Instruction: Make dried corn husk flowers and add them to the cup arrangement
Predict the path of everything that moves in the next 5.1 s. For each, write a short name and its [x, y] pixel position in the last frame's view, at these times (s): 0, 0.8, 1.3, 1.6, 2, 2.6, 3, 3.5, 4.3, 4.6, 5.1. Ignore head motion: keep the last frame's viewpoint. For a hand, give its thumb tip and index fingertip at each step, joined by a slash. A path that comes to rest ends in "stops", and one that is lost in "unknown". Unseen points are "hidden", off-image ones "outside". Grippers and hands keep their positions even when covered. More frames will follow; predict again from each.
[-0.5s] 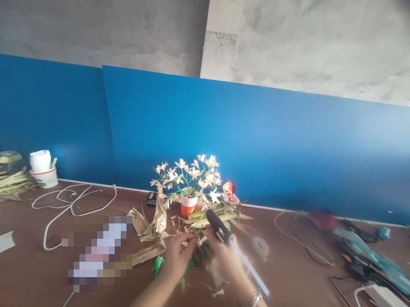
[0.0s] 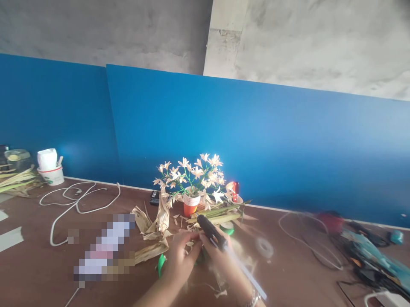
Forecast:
black hot glue gun: [212, 233] [212, 232] [219, 226] [221, 226] [209, 235] [206, 238] [206, 238] [208, 236] [219, 227] [226, 225] [211, 244]
small corn husk flower in progress: [198, 237] [198, 236] [201, 241] [203, 239] [190, 226] [189, 226] [189, 226] [191, 226] [201, 238] [203, 238] [197, 232]
left hand: [198, 240]/[201, 237] [200, 240]/[203, 242] [202, 239]/[205, 251] [201, 236]/[200, 243] [188, 225]/[187, 231] [188, 226]/[188, 231] [188, 226]/[188, 232] [190, 227]/[189, 235] [198, 235]/[197, 241] [200, 238]/[199, 244] [195, 233]/[193, 242]
right hand: [201, 234]/[201, 237] [202, 234]/[201, 236] [209, 227]/[208, 235] [212, 227]/[209, 234] [204, 235]/[207, 242] [202, 240]/[204, 246] [203, 239]/[204, 247] [203, 241]/[204, 240] [208, 230]/[205, 227] [211, 236]/[210, 228] [208, 238]/[207, 238]

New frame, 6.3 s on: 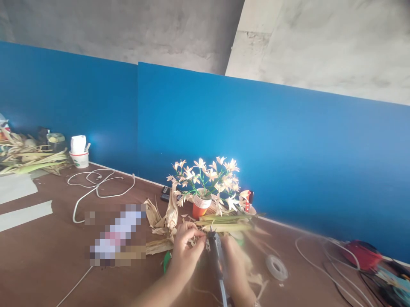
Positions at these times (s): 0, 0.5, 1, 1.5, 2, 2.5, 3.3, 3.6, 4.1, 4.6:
black hot glue gun: [216, 254] [215, 256] [212, 262] [235, 240] [281, 280] [286, 285] stops
small corn husk flower in progress: [205, 235] [202, 232] [201, 228] [202, 237] [200, 227] [201, 232] [205, 238] [203, 237] [203, 237] [197, 222]
left hand: [203, 236]/[205, 241] [202, 231]/[202, 238] [200, 228]/[199, 235] [199, 235]/[202, 241] [197, 227]/[196, 233] [199, 232]/[198, 238] [200, 238]/[202, 243] [198, 237]/[202, 242] [198, 237]/[202, 240] [195, 224]/[194, 228]
right hand: [218, 252]/[214, 246] [217, 254]/[214, 248] [212, 261]/[210, 250] [220, 245]/[217, 245] [285, 288]/[270, 268] [234, 241]/[228, 236] [216, 229]/[221, 244] [217, 229]/[223, 245] [216, 228]/[226, 243] [198, 250]/[193, 253]

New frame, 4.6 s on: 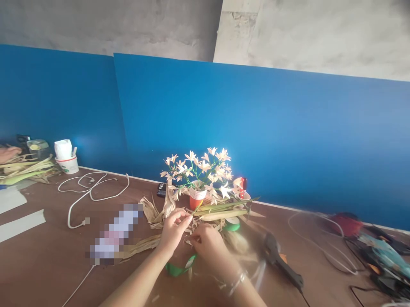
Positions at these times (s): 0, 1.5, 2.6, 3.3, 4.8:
small corn husk flower in progress: [193, 213] [186, 220] [187, 226] [188, 227] [190, 229]
left hand: [191, 215]/[191, 219] [184, 220]/[183, 227] [185, 229]/[185, 235] [185, 229]/[185, 236] [186, 232]/[188, 238]
right hand: [197, 239]/[193, 242] [201, 240]/[198, 241] [194, 221]/[197, 227] [196, 222]/[202, 226] [199, 224]/[201, 228]

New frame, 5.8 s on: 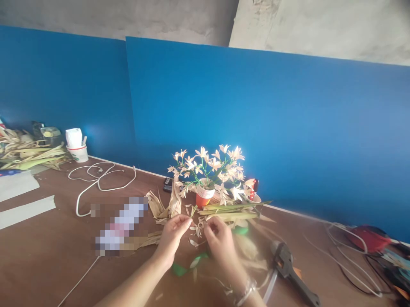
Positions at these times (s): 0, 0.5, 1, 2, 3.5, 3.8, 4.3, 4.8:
small corn husk flower in progress: [193, 217] [197, 222] [196, 225] [202, 228] [200, 229] [201, 228] [202, 230] [202, 233]
left hand: [193, 219]/[192, 225] [197, 224]/[194, 230] [196, 231]/[197, 243] [203, 233]/[200, 238] [201, 232]/[198, 237] [202, 232]/[198, 236] [202, 236]/[200, 237] [204, 237]/[200, 239]
right hand: [206, 226]/[206, 233] [211, 221]/[213, 228] [207, 225]/[208, 227] [209, 222]/[210, 222] [205, 228]/[205, 218] [207, 228]/[204, 220] [210, 231]/[202, 226] [210, 236]/[206, 238]

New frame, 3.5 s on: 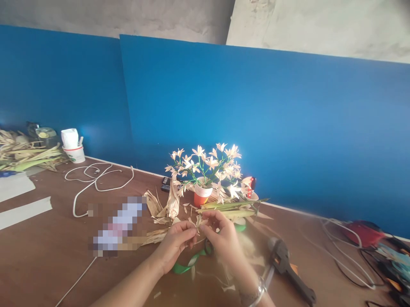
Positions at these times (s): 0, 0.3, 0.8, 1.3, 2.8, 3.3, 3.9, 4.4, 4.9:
small corn husk flower in progress: [198, 227] [198, 226] [199, 228] [199, 232] [199, 233] [199, 233] [198, 225] [203, 226] [209, 219]
left hand: [199, 230]/[195, 235] [199, 230]/[196, 234] [200, 234]/[197, 236] [202, 235]/[198, 237] [202, 238]/[199, 241] [202, 238]/[199, 241] [195, 229]/[196, 231] [200, 233]/[202, 228] [204, 224]/[204, 222]
right hand: [203, 226]/[202, 216] [204, 226]/[202, 219] [208, 229]/[200, 224] [208, 234]/[203, 236] [209, 235]/[200, 238] [208, 235]/[203, 239] [213, 214]/[211, 216] [205, 222]/[206, 225] [212, 216]/[212, 222]

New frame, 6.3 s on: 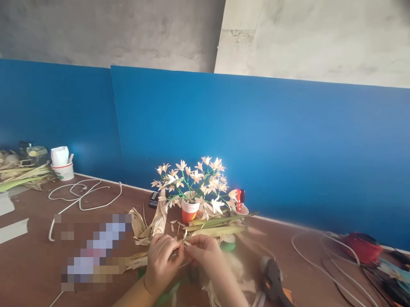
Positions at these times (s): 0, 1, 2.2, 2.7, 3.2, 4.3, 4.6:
small corn husk flower in progress: [184, 240] [191, 242] [185, 246] [182, 249] [181, 248] [180, 248] [186, 243]
left hand: [179, 243]/[183, 250] [188, 249]/[192, 245] [184, 255]/[182, 263] [188, 261]/[183, 266] [188, 257]/[184, 267] [184, 253]/[178, 265] [187, 256]/[186, 253]
right hand: [182, 244]/[186, 248] [192, 242]/[189, 239] [188, 249]/[185, 240] [184, 250]/[184, 252] [182, 249]/[184, 248] [182, 249]/[183, 253] [188, 241]/[190, 250]

